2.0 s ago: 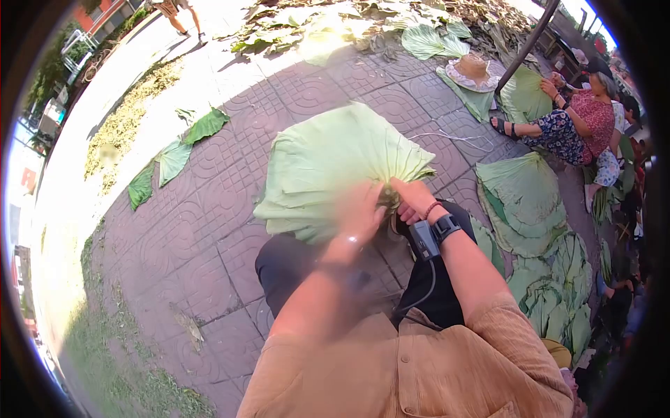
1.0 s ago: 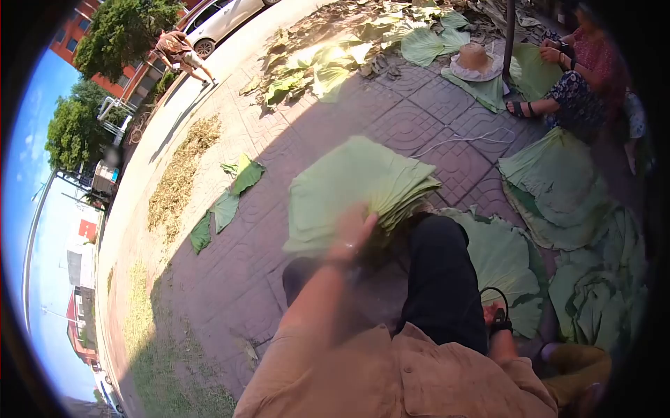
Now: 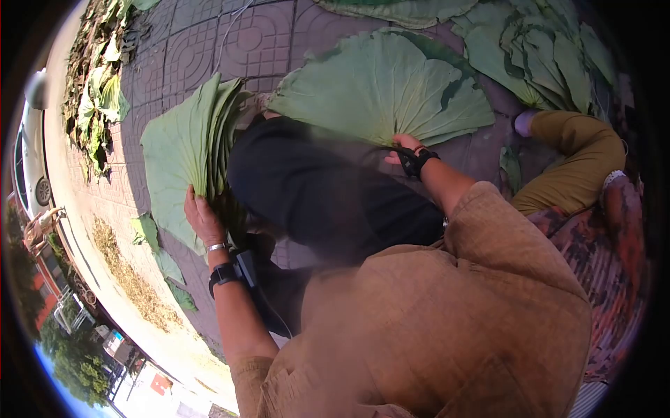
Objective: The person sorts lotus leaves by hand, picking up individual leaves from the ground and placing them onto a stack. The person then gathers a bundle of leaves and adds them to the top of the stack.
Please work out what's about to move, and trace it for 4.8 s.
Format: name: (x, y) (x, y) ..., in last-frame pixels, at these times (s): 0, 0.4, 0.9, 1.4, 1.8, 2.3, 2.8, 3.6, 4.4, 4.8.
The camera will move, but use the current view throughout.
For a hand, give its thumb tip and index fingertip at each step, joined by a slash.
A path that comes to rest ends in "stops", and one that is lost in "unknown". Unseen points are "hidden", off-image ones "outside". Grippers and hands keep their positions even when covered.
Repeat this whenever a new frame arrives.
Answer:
stack of folded lotus leaves: (194, 157) (194, 156) (194, 154) (194, 154) (194, 154) (195, 152) (185, 170) (170, 197) (172, 212) (176, 223)
lotus leaf with dark torn edge: (383, 91) (383, 88) (383, 87) (380, 82) (385, 77) (389, 89) (391, 87) (362, 100) (326, 18) (143, 34)
right hand: (394, 137)/(391, 142) (395, 138)/(391, 141) (399, 139)/(393, 143) (401, 132)/(395, 135) (412, 120)/(408, 121) (401, 162)/(407, 157) (408, 143)/(403, 145) (415, 108)/(407, 108) outside unknown

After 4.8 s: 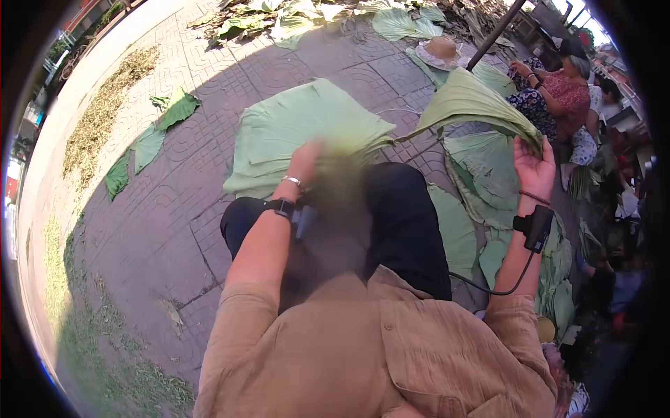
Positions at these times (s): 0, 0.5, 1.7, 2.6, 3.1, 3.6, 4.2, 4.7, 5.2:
stack of folded lotus leaves: (307, 136) (290, 144) (316, 149) (335, 150) (351, 142) stops
lotus leaf with dark torn edge: (476, 102) (300, 62) (314, 123) (334, 126) (356, 123) (360, 120) (360, 118) (358, 119) (352, 118)
smooth pale green lotus leaf: (453, 230) (453, 230) (453, 230) (453, 230) (439, 223) (438, 226) (437, 225) (440, 224) (449, 219)
left hand: (321, 142)/(323, 143) (274, 122)/(292, 121) (304, 146)/(302, 132) (331, 154)/(321, 143) (333, 155)/(319, 144) (328, 155)/(315, 145) stops
right hand: (545, 140)/(538, 133) (371, 69)/(360, 66) (330, 146)/(332, 153) (452, 246)/(447, 248) (429, 260)/(426, 263) (421, 262)/(417, 268) (420, 261)/(415, 269) (422, 262)/(417, 264) (435, 248)/(433, 245)

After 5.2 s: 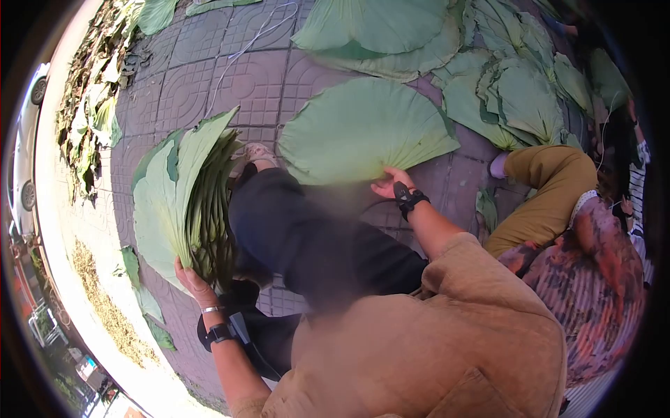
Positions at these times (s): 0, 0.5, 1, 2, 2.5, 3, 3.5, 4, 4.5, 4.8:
stack of folded lotus leaves: (191, 207) (185, 230) (176, 267) (173, 311) (172, 293) (165, 295) (165, 279) (156, 277) (161, 266) (165, 261)
lotus leaf with dark torn edge: (167, 199) (163, 222) (155, 262) hidden hidden hidden hidden hidden hidden hidden
smooth pale green lotus leaf: (366, 131) (320, 142) (178, 160) (145, 312) (144, 317) (139, 316) (136, 296) (128, 285) (130, 274) (135, 260)
left hand: (184, 268)/(179, 254) (187, 269)/(177, 258) (190, 274)/(175, 264) (187, 310)/(178, 295) (192, 293)/(185, 287) (182, 303)/(167, 298) (188, 290)/(173, 284) (175, 288)/(163, 283) (182, 273)/(170, 270) (187, 287)/(171, 286)
right hand: (381, 171)/(378, 168) (394, 109)/(391, 110) (346, 31)/(329, 33) (163, 271)/(168, 266) (184, 270)/(168, 267) (176, 278)/(168, 280) (184, 268)/(166, 268) (172, 260)/(154, 260) (179, 243)/(158, 241) (183, 243)/(169, 242)

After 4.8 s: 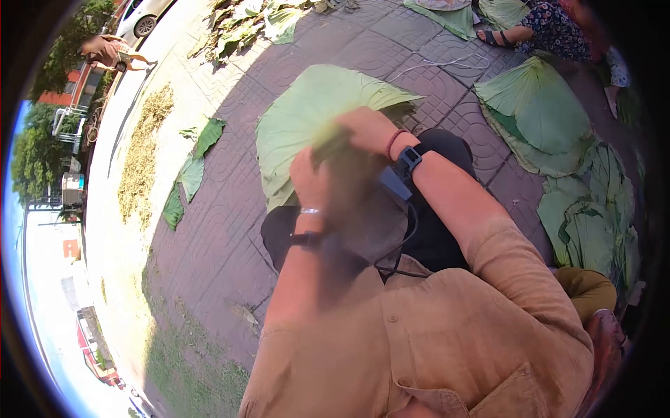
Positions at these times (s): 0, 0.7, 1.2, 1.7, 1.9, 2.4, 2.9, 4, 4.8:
stack of folded lotus leaves: (327, 131) (336, 127) (333, 129) (333, 128) (336, 124) (343, 122) stops
smooth pale green lotus leaf: (317, 102) (327, 95) (323, 98) (323, 96) (327, 94) (335, 90) (338, 88) (340, 86) (344, 87)
left hand: (323, 163)/(312, 150) (332, 177)/(318, 159) (328, 164)/(311, 156) (333, 139)/(325, 136) (347, 143)/(340, 140) (357, 143)/(347, 133) (365, 149)/(361, 135) (348, 144)/(341, 145) (353, 160)/(350, 144)
right hand: (355, 133)/(341, 123) (353, 121)/(343, 112) (348, 122)/(338, 114) (353, 115)/(341, 102) (355, 118)/(342, 111) (354, 123)/(345, 111) stops

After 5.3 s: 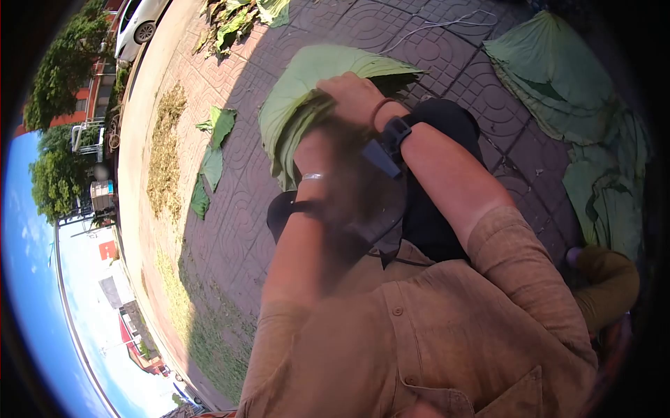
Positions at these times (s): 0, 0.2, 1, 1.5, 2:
left hand: (337, 133)/(327, 131) (325, 132)/(318, 135) (316, 136)/(309, 140) (300, 153)/(296, 151) (318, 164)/(322, 165)
right hand: (338, 105)/(323, 88) (337, 105)/(320, 89) (324, 104)/(320, 98) (328, 110)/(316, 98) (328, 112)/(318, 102)

